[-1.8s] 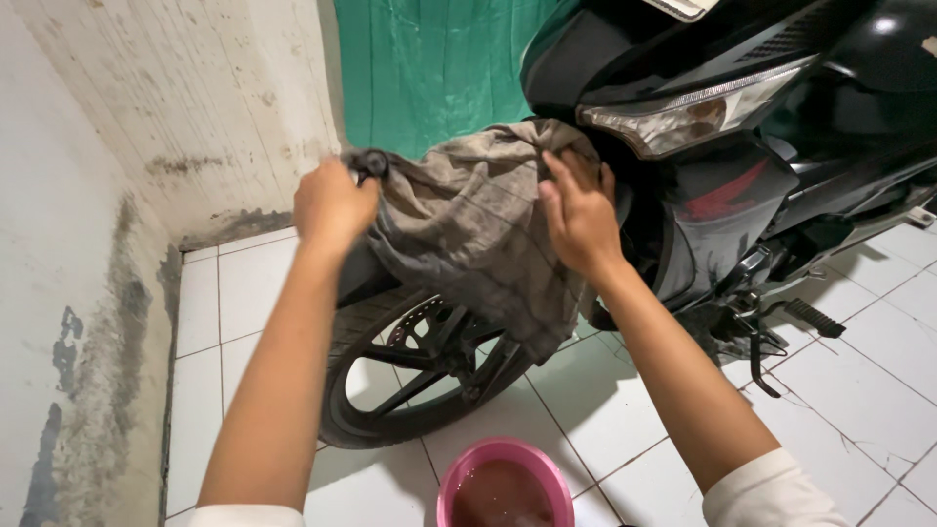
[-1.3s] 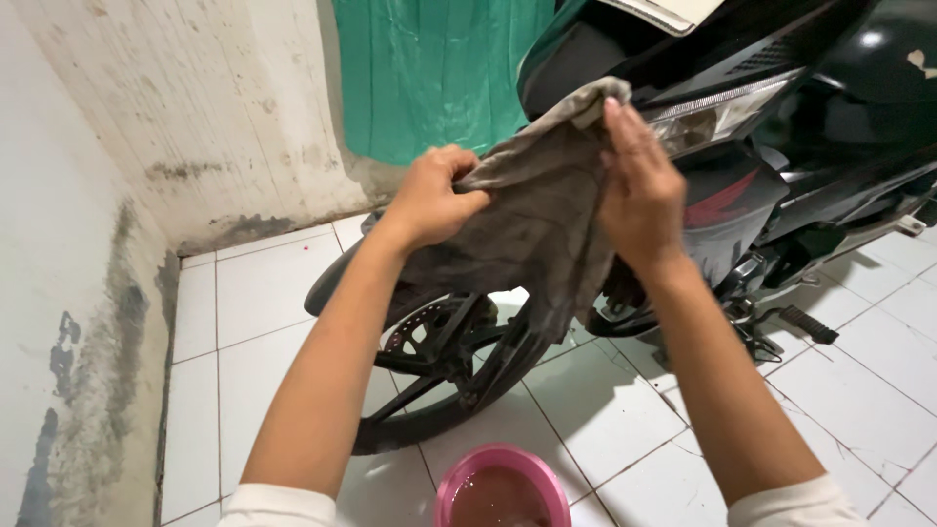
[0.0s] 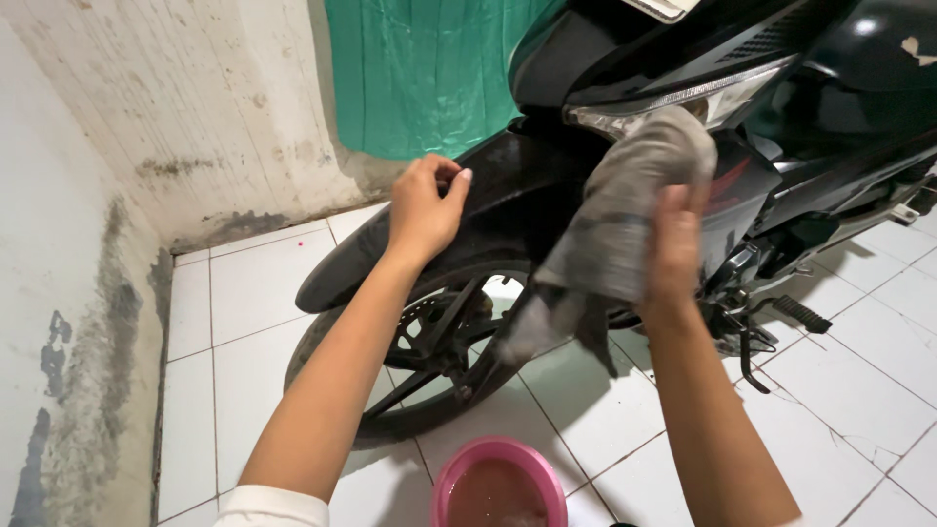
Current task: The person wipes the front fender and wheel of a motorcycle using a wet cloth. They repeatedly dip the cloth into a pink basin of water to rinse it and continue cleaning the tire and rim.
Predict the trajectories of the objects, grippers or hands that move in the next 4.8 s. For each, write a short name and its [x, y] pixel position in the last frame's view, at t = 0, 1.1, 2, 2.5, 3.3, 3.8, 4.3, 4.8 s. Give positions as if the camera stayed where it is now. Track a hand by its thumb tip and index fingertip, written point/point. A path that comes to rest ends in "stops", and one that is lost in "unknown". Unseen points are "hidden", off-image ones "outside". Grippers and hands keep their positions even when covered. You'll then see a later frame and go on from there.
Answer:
grey cleaning cloth: [622, 227] [551, 200] [571, 203] [570, 200] [580, 205] [569, 227] [564, 254] [552, 292]
left hand: [470, 172]/[457, 173] [449, 179]/[433, 164] [453, 177]/[447, 157] [462, 173]/[456, 158] stops
right hand: [678, 191]/[668, 158] [460, 156]/[493, 119] [554, 179]/[598, 163] [522, 160]/[562, 136] [558, 186]/[589, 166] [542, 216]/[563, 192] [573, 229]/[613, 227] [541, 285]/[559, 271]

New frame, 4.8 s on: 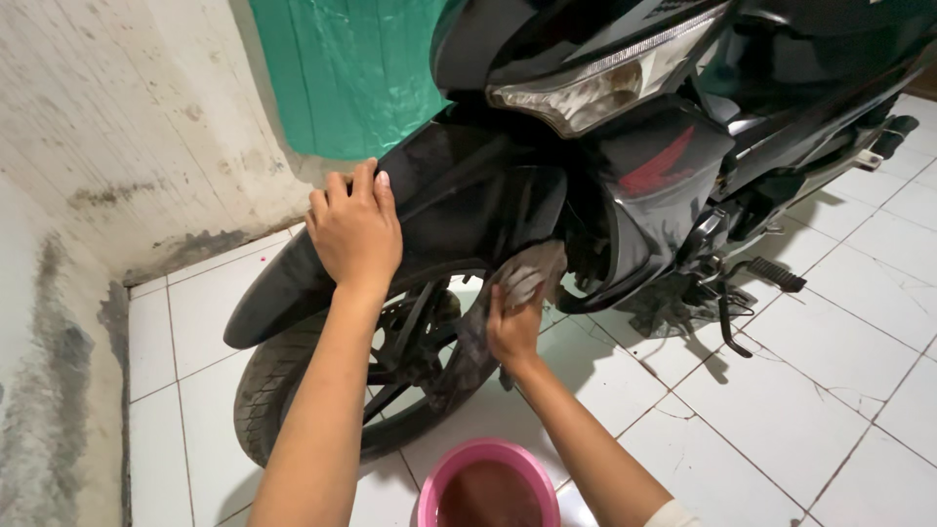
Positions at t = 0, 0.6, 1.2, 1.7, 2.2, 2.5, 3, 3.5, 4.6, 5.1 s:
grey cleaning cloth: [512, 290] [454, 241] [353, 284] [402, 221] [342, 256] [385, 218] [269, 348] [368, 265] [395, 236] [405, 212]
left hand: [384, 178]/[374, 163] [351, 190]/[343, 169] [210, 316]/[213, 307] [222, 316]/[228, 314] [217, 328]/[223, 319] [224, 329]/[230, 320] [162, 354]/[230, 347] [205, 338]/[236, 330] [179, 349]/[232, 330] [158, 358]/[232, 331]
right hand: [500, 284]/[517, 265] [402, 252]/[408, 209] [302, 285]/[298, 240] [354, 185]/[359, 145] [291, 218]/[318, 187] [320, 189]/[345, 168] [184, 376]/[201, 350] [350, 233]/[346, 189] [366, 211]/[366, 171] [312, 195]/[341, 173]

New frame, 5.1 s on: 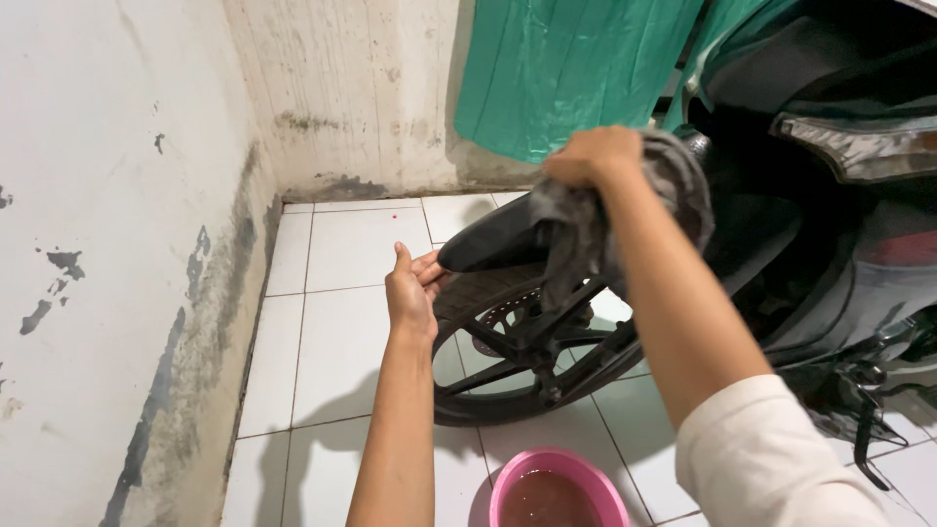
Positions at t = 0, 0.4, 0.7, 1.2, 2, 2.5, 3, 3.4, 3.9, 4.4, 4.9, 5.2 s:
grey cleaning cloth: [622, 205] [520, 263] [492, 274] [705, 217] [695, 290] [715, 278] [703, 199] [520, 243] [618, 226] [505, 255] [641, 214] [597, 221]
left hand: [395, 247]/[443, 250] [374, 243]/[414, 247] [387, 238]/[421, 247] [443, 247]/[441, 247] [446, 239]/[440, 242] [453, 238]/[443, 241] [455, 237]/[452, 238] [414, 232]/[441, 243] [438, 239]/[449, 244] [402, 229]/[446, 239] [405, 231]/[445, 235] [413, 230]/[447, 236]
right hand: [555, 164]/[577, 155] [441, 242]/[455, 238] [442, 268]/[453, 244] [687, 197]/[734, 153] [679, 277]/[705, 257] [688, 267]/[722, 233] [653, 166]/[691, 136] [450, 212]/[460, 212] [617, 118]/[625, 127] [446, 222]/[459, 221] [657, 107]/[661, 110] [534, 170]/[544, 173]

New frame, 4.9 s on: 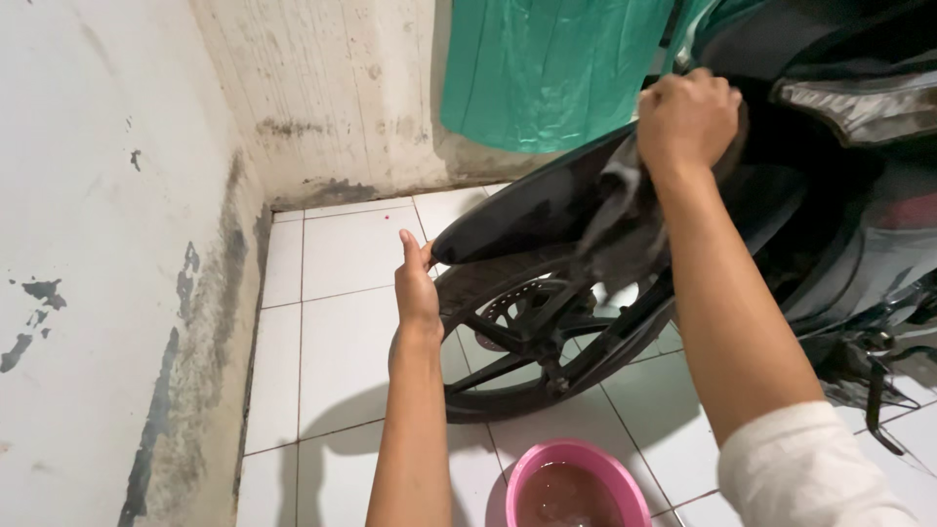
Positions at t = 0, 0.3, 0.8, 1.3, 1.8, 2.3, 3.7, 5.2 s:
grey cleaning cloth: [644, 198] [599, 209] [515, 252] [745, 199] [695, 352] [666, 373] [617, 358] [640, 352]
left hand: [402, 235]/[444, 236] [411, 234]/[446, 237] [404, 236]/[447, 239] [440, 237]/[443, 235] [438, 232]/[433, 229] [478, 239]/[457, 220] [599, 357]/[598, 341] [630, 352]/[627, 327]
right hand: [653, 86]/[658, 89] [530, 162]/[541, 164] [463, 219]/[470, 208] [730, 172]/[767, 149] [739, 330]/[767, 324] [724, 342]/[708, 345] [626, 302]/[639, 302] [623, 347]/[619, 334]

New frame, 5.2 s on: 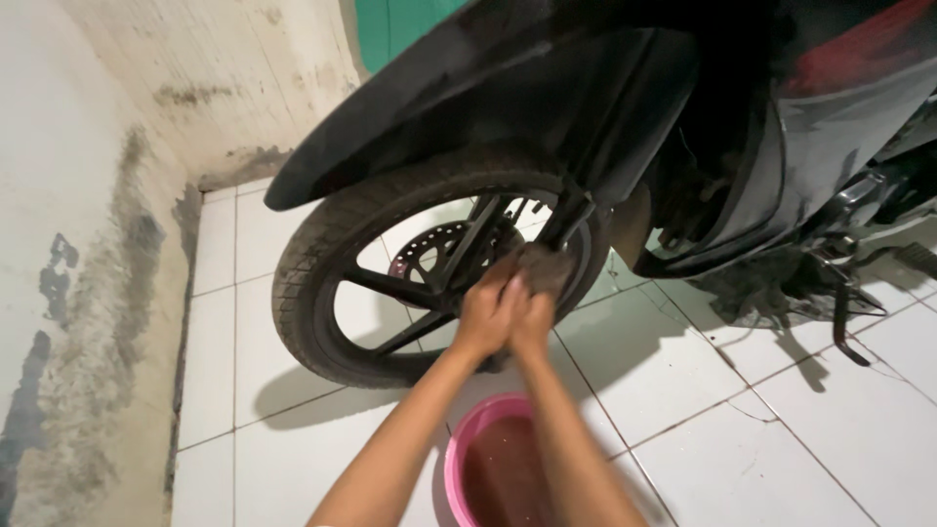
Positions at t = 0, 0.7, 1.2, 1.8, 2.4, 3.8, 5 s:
grey cleaning cloth: [536, 278] [508, 308] [483, 346] [491, 323] [493, 341] [460, 340] [549, 242]
left hand: [517, 278]/[516, 253] [487, 325]/[486, 299] [495, 366]/[499, 360] [472, 341]/[461, 340] [480, 368]/[475, 364] [433, 333]/[425, 330] [535, 224]/[537, 200]
right hand: [520, 275]/[520, 263] [495, 316]/[488, 315] [506, 350]/[518, 333] [482, 316]/[492, 309] [483, 342]/[475, 315] [476, 315]/[493, 313] [572, 214]/[611, 190]

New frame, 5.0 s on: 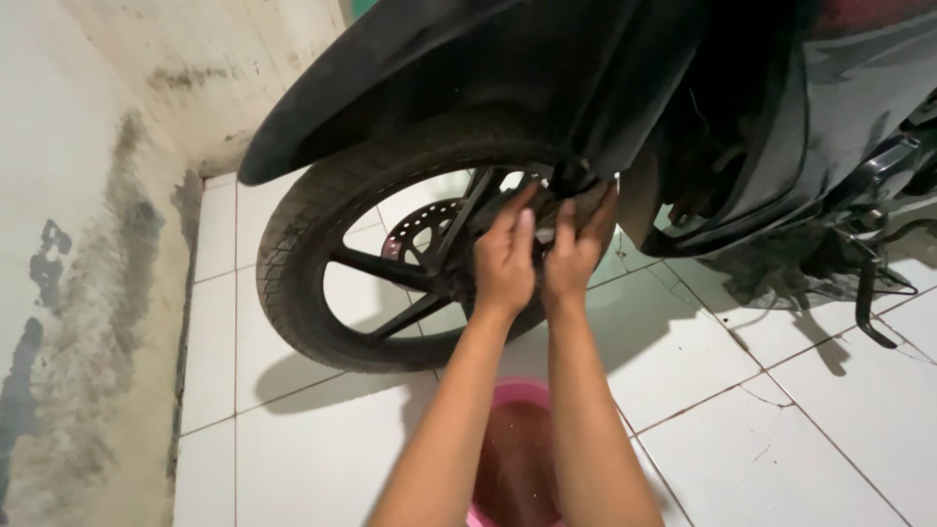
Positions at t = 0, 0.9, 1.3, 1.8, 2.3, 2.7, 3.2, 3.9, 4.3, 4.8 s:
grey cleaning cloth: [545, 234] [490, 317] [478, 361] [478, 345] [477, 346] [466, 336] [482, 325] [469, 327] [455, 336] [465, 334]
left hand: [529, 215]/[532, 190] [478, 310]/[468, 288] [460, 362]/[454, 361] [459, 339]/[459, 330] [459, 331]/[457, 329] [455, 331]/[453, 325] [454, 326]/[450, 320] [447, 322]/[452, 312] [428, 323]/[442, 320] [440, 321]/[453, 318]
right hand: [569, 204]/[610, 179] [501, 315]/[488, 313] [484, 343]/[482, 340] [487, 338]/[497, 322] [482, 332]/[498, 328] [459, 329]/[471, 322] [476, 323]/[503, 314] [471, 320]/[483, 316] [460, 321]/[470, 322] [466, 318]/[482, 319]

